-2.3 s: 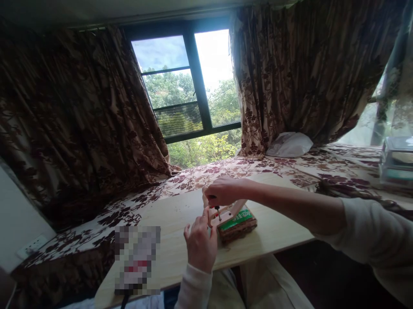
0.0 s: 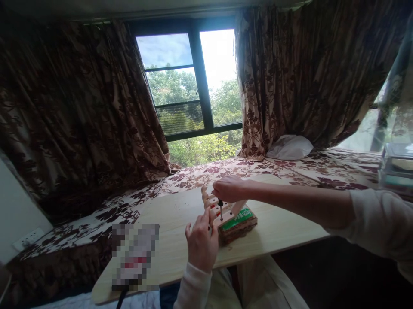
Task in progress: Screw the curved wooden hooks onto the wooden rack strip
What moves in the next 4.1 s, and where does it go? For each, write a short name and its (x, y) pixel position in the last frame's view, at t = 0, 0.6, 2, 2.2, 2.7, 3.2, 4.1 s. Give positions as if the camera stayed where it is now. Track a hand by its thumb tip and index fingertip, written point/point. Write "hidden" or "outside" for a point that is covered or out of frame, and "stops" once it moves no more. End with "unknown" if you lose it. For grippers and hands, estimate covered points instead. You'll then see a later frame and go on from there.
small red and black screwdriver: (221, 203) (221, 207) (216, 216) stops
left hand: (211, 225)/(210, 208) (212, 225)/(211, 209) (212, 236)/(211, 220) (210, 233)/(210, 219) (207, 231)/(208, 216) stops
right hand: (218, 202)/(215, 194) (217, 206)/(213, 198) (216, 216)/(218, 217) (214, 216)/(216, 216) (209, 212)/(207, 214) (218, 211)/(215, 215) (215, 212)/(214, 213)

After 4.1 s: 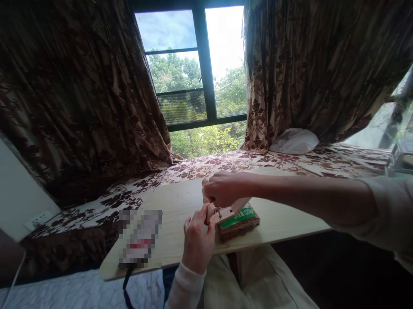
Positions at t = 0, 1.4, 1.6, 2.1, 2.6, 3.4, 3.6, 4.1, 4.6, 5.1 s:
right hand: (218, 201)/(217, 202) (218, 197)/(218, 198) (216, 198)/(220, 198) (212, 199)/(215, 195) (207, 200)/(207, 198) (206, 202)/(208, 200) (210, 198)/(210, 191) (212, 200)/(214, 201) (217, 197)/(218, 192) (215, 198)/(219, 195)

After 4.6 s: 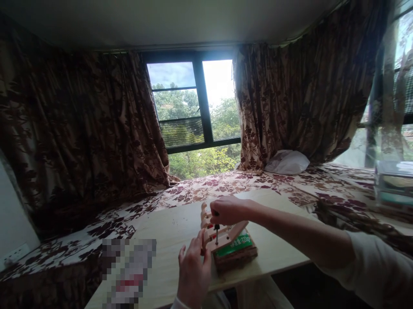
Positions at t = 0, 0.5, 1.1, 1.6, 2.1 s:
small red and black screwdriver: (217, 226) (218, 227) (216, 233) (215, 234) (217, 226)
right hand: (214, 222)/(214, 216) (212, 223)/(216, 220) (211, 228)/(212, 225) (212, 228)/(212, 223) (217, 226)/(214, 217)

